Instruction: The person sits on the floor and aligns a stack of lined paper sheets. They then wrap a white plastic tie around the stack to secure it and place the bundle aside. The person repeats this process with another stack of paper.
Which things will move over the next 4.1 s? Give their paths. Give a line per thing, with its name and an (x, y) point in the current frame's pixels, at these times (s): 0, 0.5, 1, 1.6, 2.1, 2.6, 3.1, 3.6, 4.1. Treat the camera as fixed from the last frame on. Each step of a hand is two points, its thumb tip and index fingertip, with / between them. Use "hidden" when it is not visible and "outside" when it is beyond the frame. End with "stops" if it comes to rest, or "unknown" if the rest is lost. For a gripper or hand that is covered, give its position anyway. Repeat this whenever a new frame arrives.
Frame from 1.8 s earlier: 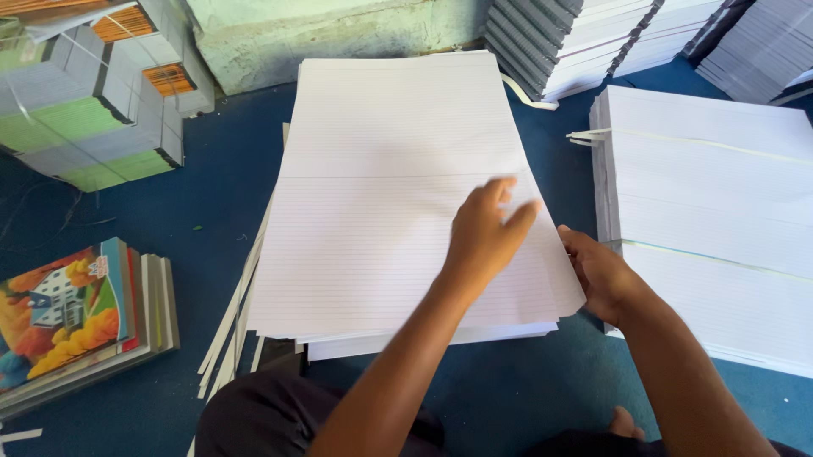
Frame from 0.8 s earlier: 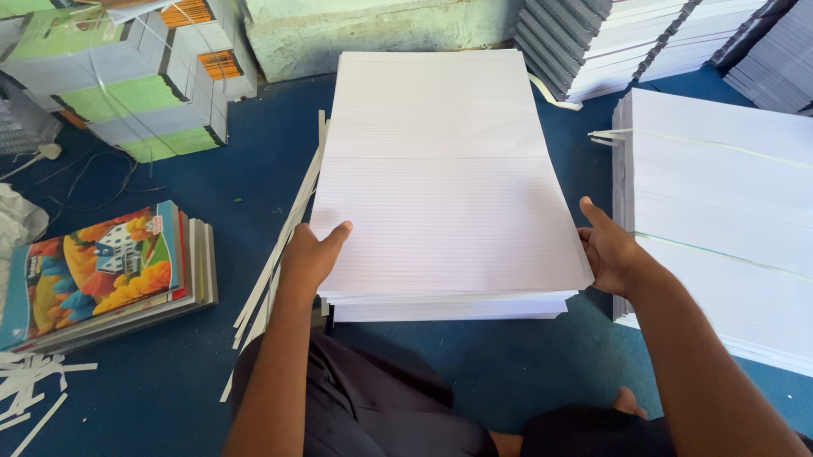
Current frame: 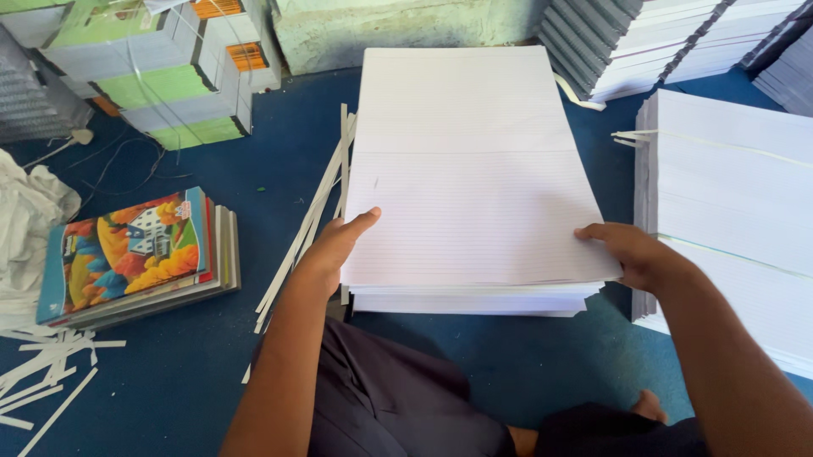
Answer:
left hand: (378, 211)/(356, 224) (525, 286)/(534, 293) (383, 244)/(397, 244) (349, 205)/(361, 225) (372, 159)/(363, 182) (382, 126)/(365, 144) (381, 123)/(360, 145) (389, 110)/(365, 133) (389, 108)/(372, 125)
right hand: (577, 228)/(582, 241) (581, 223)/(584, 234) (594, 217)/(602, 235) (578, 213)/(580, 235) (585, 141)/(575, 186) (562, 106)/(566, 158) (554, 145)/(576, 163) (555, 114)/(565, 140) (544, 114)/(562, 136)

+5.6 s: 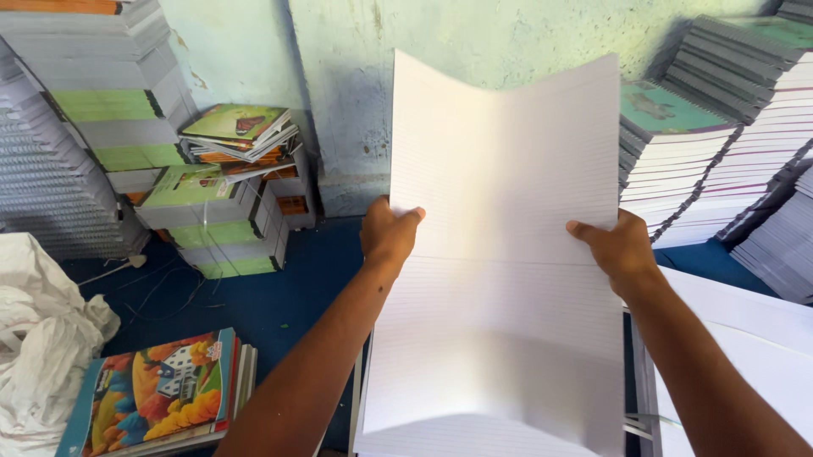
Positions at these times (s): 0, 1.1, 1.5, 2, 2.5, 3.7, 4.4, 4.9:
batch of lined paper sheets: (504, 261) (511, 239) (509, 241) (506, 236) stops
left hand: (421, 211)/(405, 206) (415, 220)/(389, 210) (410, 227)/(382, 208) (411, 223)/(387, 209) (407, 219)/(380, 203) stops
right hand: (569, 225)/(580, 221) (597, 234)/(611, 220) (607, 234)/(613, 221) (596, 232)/(607, 222) (598, 239)/(608, 224) (593, 229)/(604, 215) (605, 220)/(607, 210) (611, 222)/(614, 206)

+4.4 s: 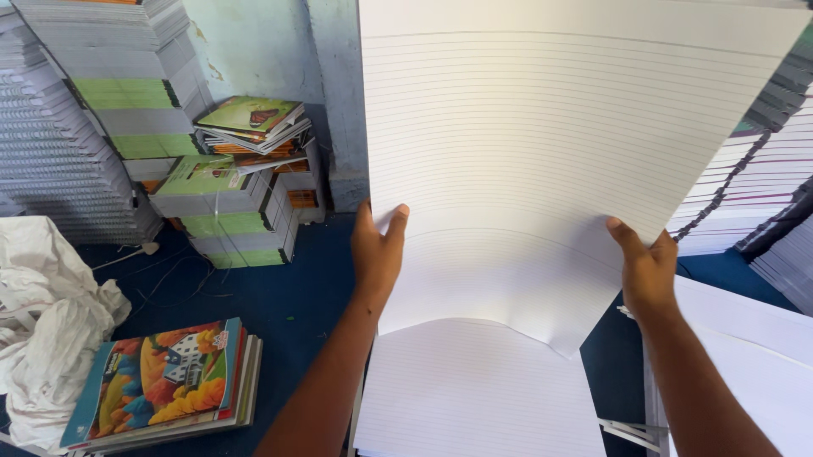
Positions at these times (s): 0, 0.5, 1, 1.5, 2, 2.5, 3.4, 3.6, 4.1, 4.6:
right hand: (611, 221)/(615, 211) (617, 223)/(622, 207) (610, 224)/(616, 209) (599, 220)/(616, 211) (600, 218)/(612, 205) (602, 207)/(625, 196) (610, 218)/(624, 199) (613, 216)/(614, 201) (598, 223)/(613, 211) (605, 228)/(615, 212)

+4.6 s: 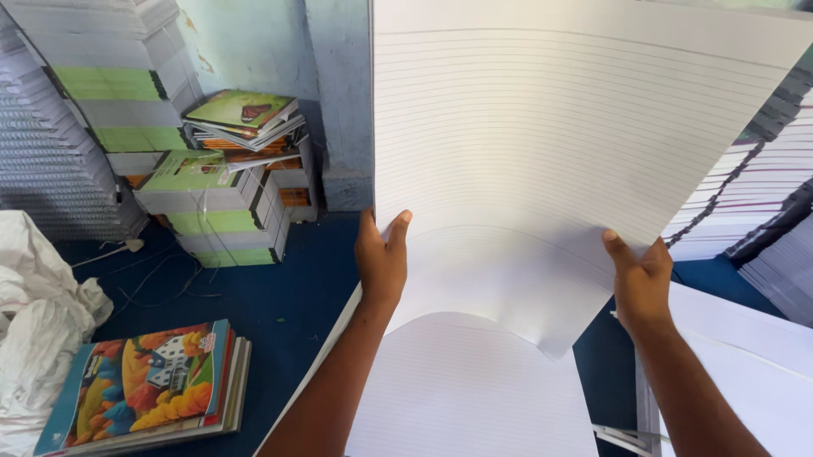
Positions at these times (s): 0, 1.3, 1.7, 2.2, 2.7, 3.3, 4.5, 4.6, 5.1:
batch of lined paper sheets: (513, 228) (501, 229) (501, 228) (502, 236) (488, 307) (477, 341) (477, 337) (479, 338) (536, 343)
left hand: (408, 213)/(385, 200) (404, 233)/(382, 219) (401, 233)/(384, 223) (400, 225)/(387, 223) (405, 285)/(390, 289) (396, 318)/(377, 319) (397, 321)/(381, 320) (399, 318)/(382, 317) (453, 312)/(443, 311)
right hand: (607, 234)/(617, 218) (595, 254)/(603, 242) (593, 253)/(602, 239) (593, 243)/(599, 236) (562, 296)/(566, 296) (552, 335)/(568, 347) (554, 337)/(565, 346) (556, 334)/(567, 343) (623, 341)/(627, 340)

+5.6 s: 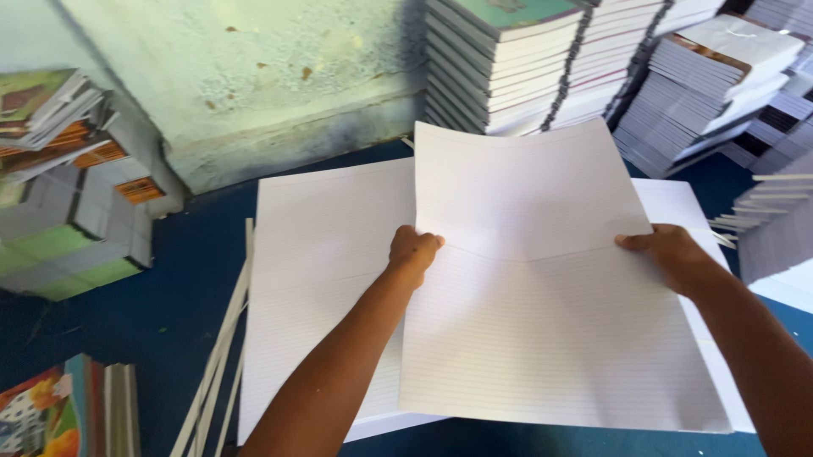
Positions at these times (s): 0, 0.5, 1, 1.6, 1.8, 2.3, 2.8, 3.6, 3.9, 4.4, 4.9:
batch of lined paper sheets: (531, 260) (606, 256) (623, 274) (648, 279) (649, 279) (655, 280) (648, 280) (643, 285) (638, 286) stops
left hand: (440, 239)/(420, 239) (517, 233)/(501, 238) (530, 243)/(516, 248) (558, 246)/(541, 248) (561, 248)/(545, 250) (567, 254)/(547, 256) (568, 259)/(552, 260) (558, 266)/(540, 265) (551, 269)/(537, 273) stops
right hand: (618, 239)/(629, 240) (701, 238)/(720, 234) (720, 255)/(735, 251) (750, 262)/(766, 259) (749, 264)/(768, 262) (746, 264)/(765, 260) (736, 265)/(755, 262) (728, 275)/(745, 273) (721, 288)/(735, 291) (714, 293)/(728, 302) (711, 290)/(726, 297)

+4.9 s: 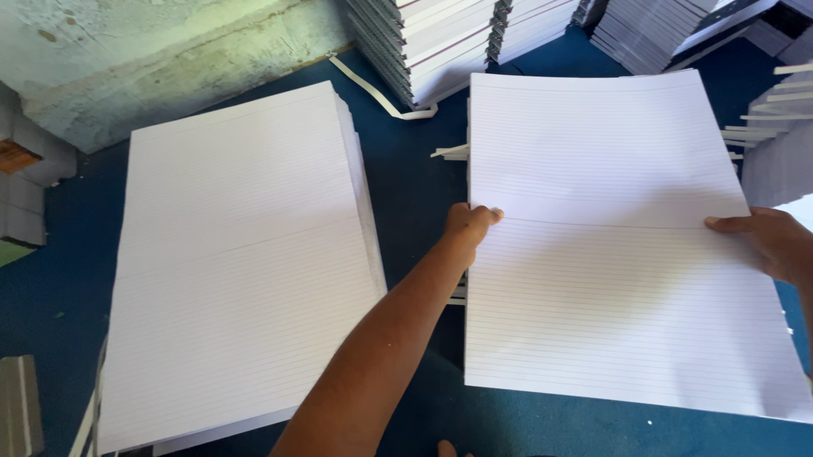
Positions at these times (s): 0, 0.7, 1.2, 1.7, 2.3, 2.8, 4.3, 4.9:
left hand: (502, 213)/(493, 216) (501, 212)/(489, 217) (504, 209)/(473, 205) (497, 212)/(478, 221) (517, 203)/(490, 217) (516, 199)/(489, 212) (521, 306)/(504, 315) (523, 307)/(508, 308)
right hand: (706, 222)/(725, 227) (701, 220)/(727, 222) (701, 222)/(737, 230) (724, 217)/(749, 241) (750, 180)/(738, 225) (720, 185)/(739, 217) (796, 298)/(768, 326) (774, 295)/(770, 314)

